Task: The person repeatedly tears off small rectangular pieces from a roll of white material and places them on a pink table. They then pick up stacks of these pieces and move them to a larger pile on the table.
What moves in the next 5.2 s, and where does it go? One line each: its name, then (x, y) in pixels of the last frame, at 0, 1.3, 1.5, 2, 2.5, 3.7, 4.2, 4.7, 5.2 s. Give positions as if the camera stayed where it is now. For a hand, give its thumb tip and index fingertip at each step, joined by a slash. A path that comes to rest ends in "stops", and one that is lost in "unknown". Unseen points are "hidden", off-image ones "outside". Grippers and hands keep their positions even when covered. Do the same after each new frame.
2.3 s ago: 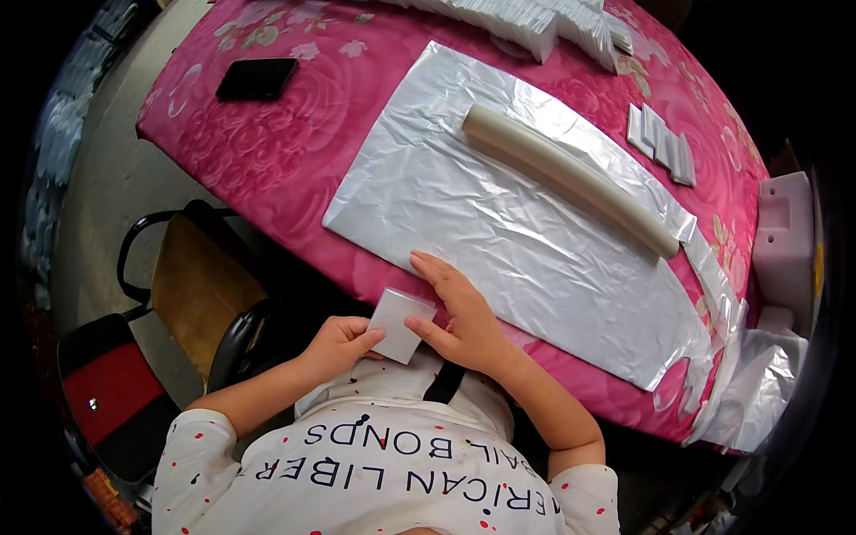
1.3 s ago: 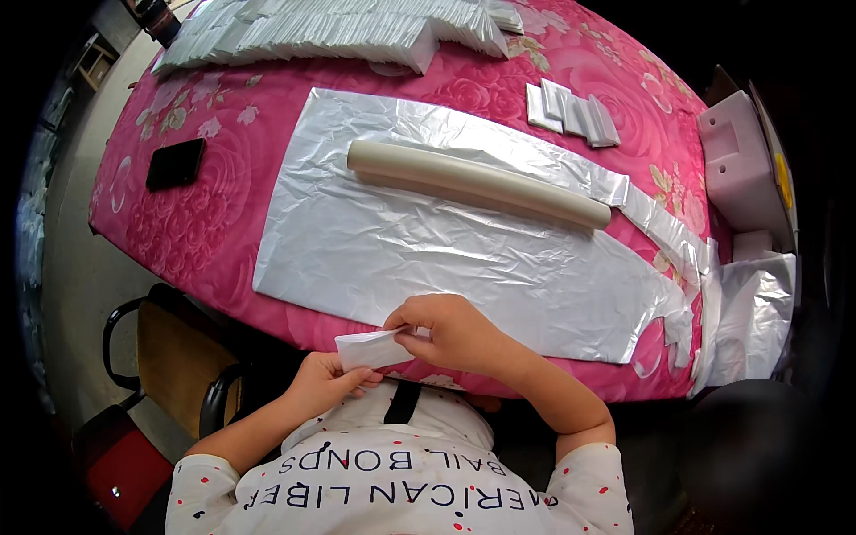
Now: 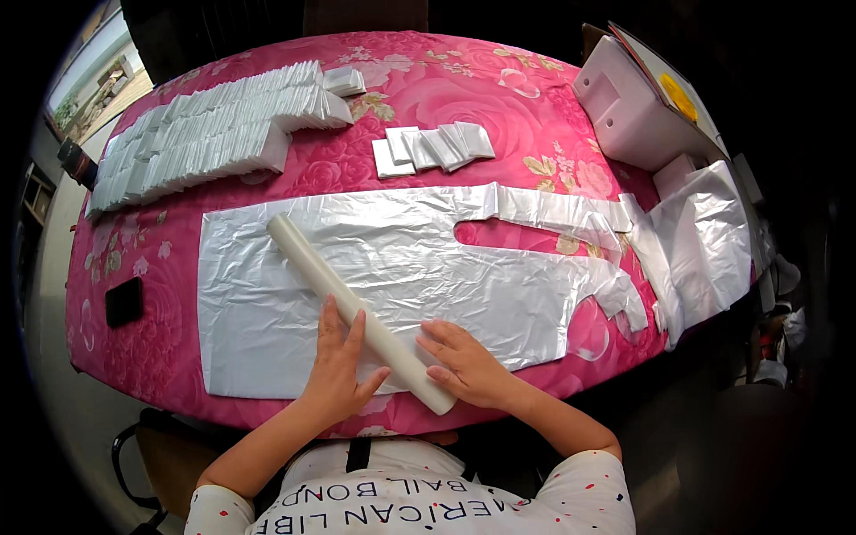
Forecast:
beige plastic tube: (356, 316) (451, 323) (448, 326) (449, 325) (453, 328) (446, 323) (446, 323) (447, 332) (442, 326)
white plastic bag: (388, 281) (389, 288) (379, 285) (368, 286) (371, 286) (386, 280) (350, 279) (353, 286) (343, 282)
left hand: (384, 371)/(360, 311) (449, 355)/(451, 352) (327, 335)/(330, 335) (244, 322)/(245, 311) (431, 330)/(429, 286) (429, 333)/(425, 287) (433, 330)/(428, 285) (398, 257)/(400, 234) (352, 218)/(391, 230)
right hand: (429, 372)/(422, 336) (438, 410)/(440, 391) (458, 420)/(484, 401) (455, 431)/(470, 420) (456, 435)/(468, 424) (640, 171)/(631, 159) (229, 313)/(223, 285) (401, 339)/(393, 295) (444, 368)/(431, 320)

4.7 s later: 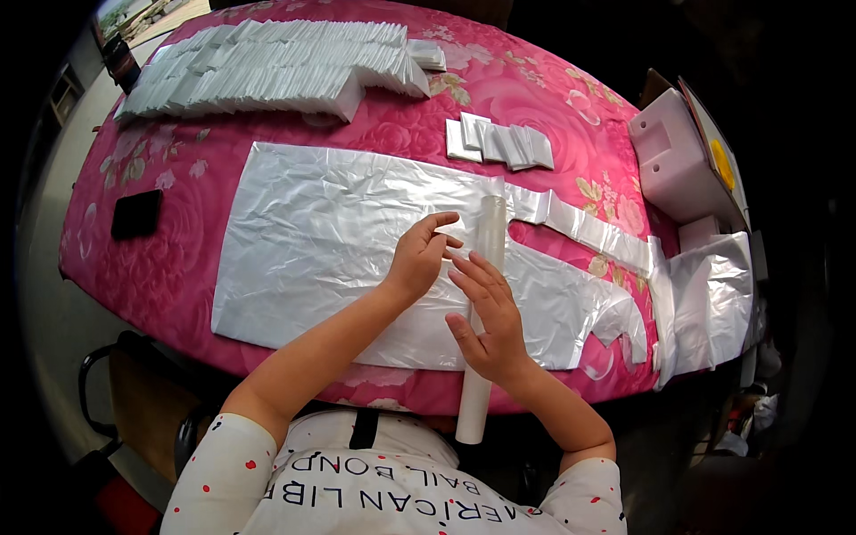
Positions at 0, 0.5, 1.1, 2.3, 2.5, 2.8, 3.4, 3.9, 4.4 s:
beige plastic tube: (481, 318) (468, 313) (304, 282) (395, 295) (422, 304) (421, 295) (410, 298) (415, 308) (399, 296)
black smartphone: (136, 214) (136, 214) (136, 214) (124, 221) (131, 213) (132, 222) (158, 209) (189, 203) (184, 214)
white plastic bag: (374, 254) (369, 253) (287, 259) (395, 267) (424, 274) (420, 266) (411, 265) (420, 278) (413, 262)
left hand: (449, 235)/(452, 213) (414, 185)/(444, 207) (177, 336)/(214, 331) (164, 230)/(143, 202) (164, 231)/(159, 178) (156, 253)/(155, 219) (177, 231)/(137, 215) (203, 231)/(159, 203) (381, 406)/(375, 366)
right hand: (447, 315)/(451, 270) (469, 353)/(466, 304) (321, 309)/(300, 272) (394, 264)/(383, 238) (420, 279)/(410, 251) (414, 279)/(403, 250) (399, 283)/(390, 254) (409, 290)/(401, 262) (397, 253)/(400, 235)

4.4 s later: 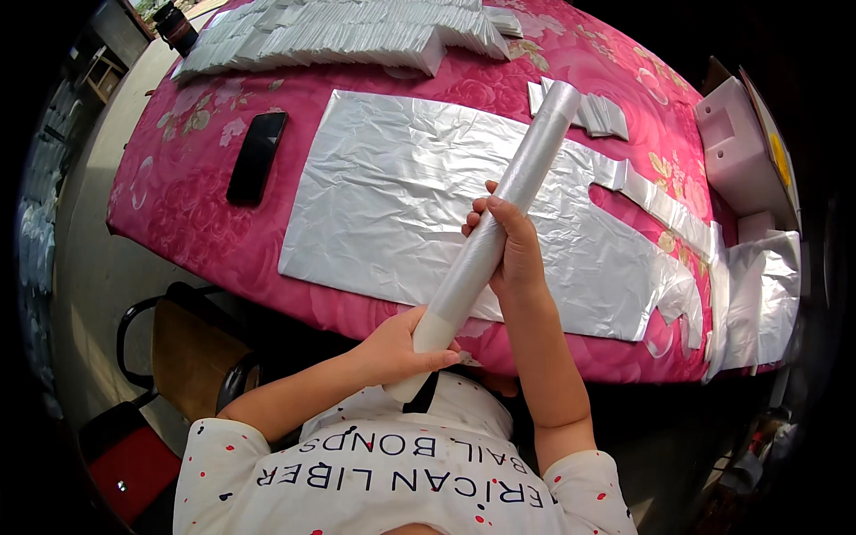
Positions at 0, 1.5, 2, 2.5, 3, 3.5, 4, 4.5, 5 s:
beige plastic tube: (484, 246) (411, 316) (443, 340) (485, 264) (485, 264) (485, 264) (616, 223) (510, 237) (531, 169)
white plastic bag: (503, 211) (456, 283) (541, 250) (523, 212) (508, 220) (510, 221) (506, 237) (496, 260) (498, 267)
left hand: (457, 357)/(451, 318) (374, 374)/(378, 359) (362, 364)/(379, 329) (458, 341)/(483, 303) (474, 374)/(485, 315) (473, 362)/(497, 308) (473, 372)/(503, 316) (465, 365)/(501, 337) (450, 360)/(476, 338)
right hand: (492, 198)/(489, 186) (539, 210)/(536, 212) (617, 198)/(614, 201) (596, 255)/(615, 199) outside (512, 290)/(520, 248) (618, 249)/(636, 230) (534, 257)/(536, 223) (529, 281)/(507, 257)

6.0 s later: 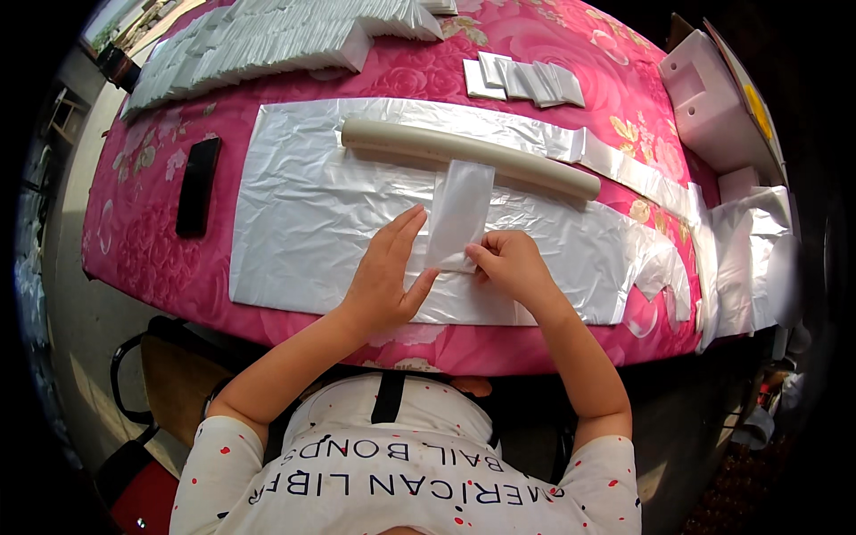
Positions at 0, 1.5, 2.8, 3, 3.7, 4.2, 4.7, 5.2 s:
white plastic bag: (461, 217) (451, 261) (449, 246) (447, 256) (443, 246) (442, 255) (441, 260) (446, 238)
left hand: (440, 275)/(427, 217) (421, 300)/(448, 272) (463, 241)/(467, 185) (461, 244)/(466, 184) (411, 308)/(421, 297) (414, 328)/(428, 294) (415, 328)/(436, 280) (419, 259)/(418, 217)
right hand: (470, 246)/(474, 261) (474, 284)/(455, 270) (419, 337)/(413, 281) (416, 345)/(412, 288) (471, 292)/(451, 270) (460, 288)/(442, 274) (459, 300)/(445, 282) (463, 258)/(463, 260)

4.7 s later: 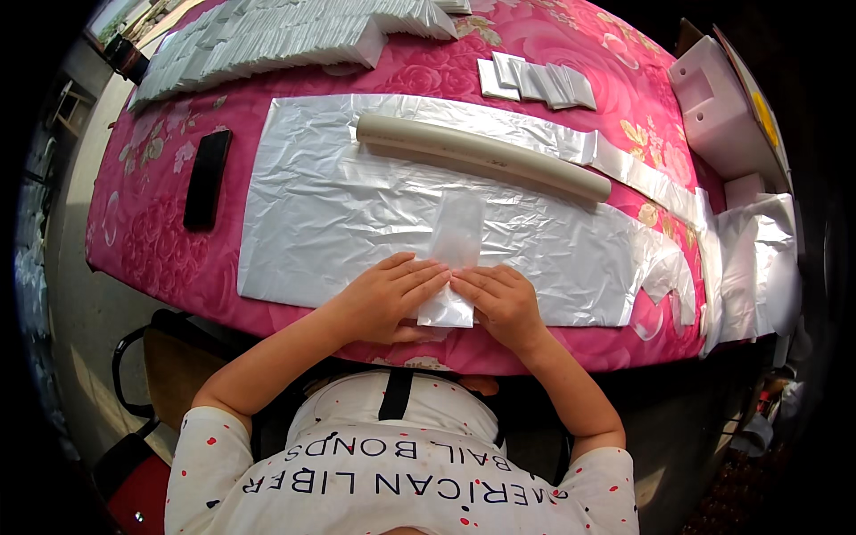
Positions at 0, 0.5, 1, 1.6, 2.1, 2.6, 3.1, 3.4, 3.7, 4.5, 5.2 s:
beige plastic tube: (486, 152) (486, 152) (486, 152) (486, 152) (486, 152) (486, 152) (486, 152) (486, 152) (486, 152) (486, 152) (491, 223)
white plastic bag: (452, 258) (459, 236) (457, 231) (470, 238) (464, 227) (355, 329) (349, 347) (356, 371) (387, 338) (582, 89) (595, 96)
left hand: (425, 326)/(448, 278) (430, 257)/(430, 215) (437, 232)/(423, 182) (485, 280)/(465, 197) (401, 297)/(394, 243) (339, 360)/(354, 363) (348, 361)/(357, 365) (346, 375)/(344, 373) (344, 365)/(342, 356) (369, 365)/(371, 357) (507, 298)/(512, 234)
right hand: (470, 299)/(456, 280) (474, 257)/(474, 259) (473, 233)/(477, 256) (473, 251)/(486, 259) (428, 233)/(446, 183) (332, 335)/(355, 269) (340, 348)/(328, 294) (359, 362)/(347, 351) (415, 319)/(413, 315) (573, 109)/(583, 93) (559, 291)/(568, 255)

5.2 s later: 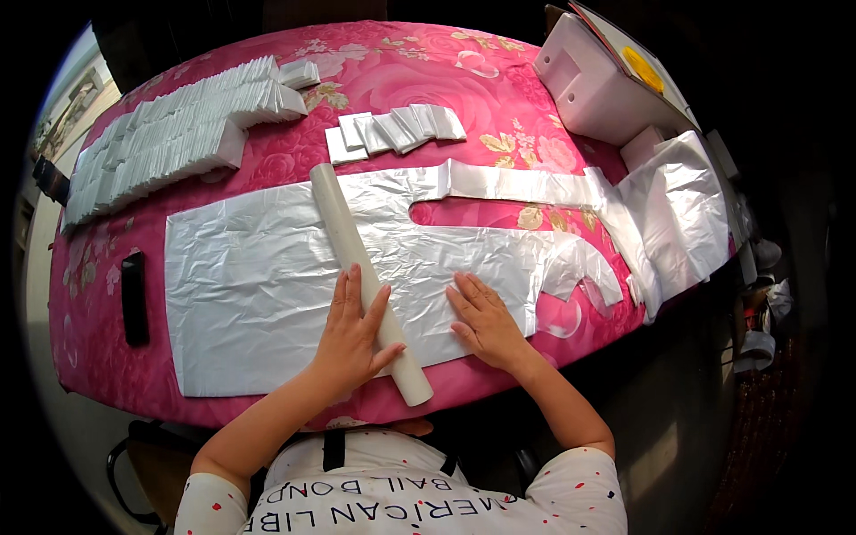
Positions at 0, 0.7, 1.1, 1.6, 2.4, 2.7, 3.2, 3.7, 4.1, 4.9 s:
beige plastic tube: (364, 284) (405, 294) (412, 298) (415, 298) (413, 305) (413, 305) (405, 306) (403, 319) stops
white plastic bag: (395, 267) (374, 282) (367, 282) (373, 289) (331, 282) (328, 279) (337, 279) (347, 273) (341, 273) (273, 294)
left hand: (400, 346)/(384, 288) (437, 362)/(426, 305) (447, 364)/(436, 310) (459, 348)/(454, 311) (213, 329)/(215, 323) (336, 311)/(340, 277) (394, 318)/(386, 275) (390, 318)/(383, 276) (391, 319)/(385, 276) (312, 373)/(324, 355)
right hand: (457, 323)/(455, 286) (517, 282)/(526, 254) (593, 267)/(596, 256) (492, 317)/(501, 312) (427, 412)/(448, 407) (426, 414)/(446, 410) (405, 289)/(419, 307) (503, 165)/(494, 158) (611, 133)/(598, 114) (309, 288)/(308, 253)

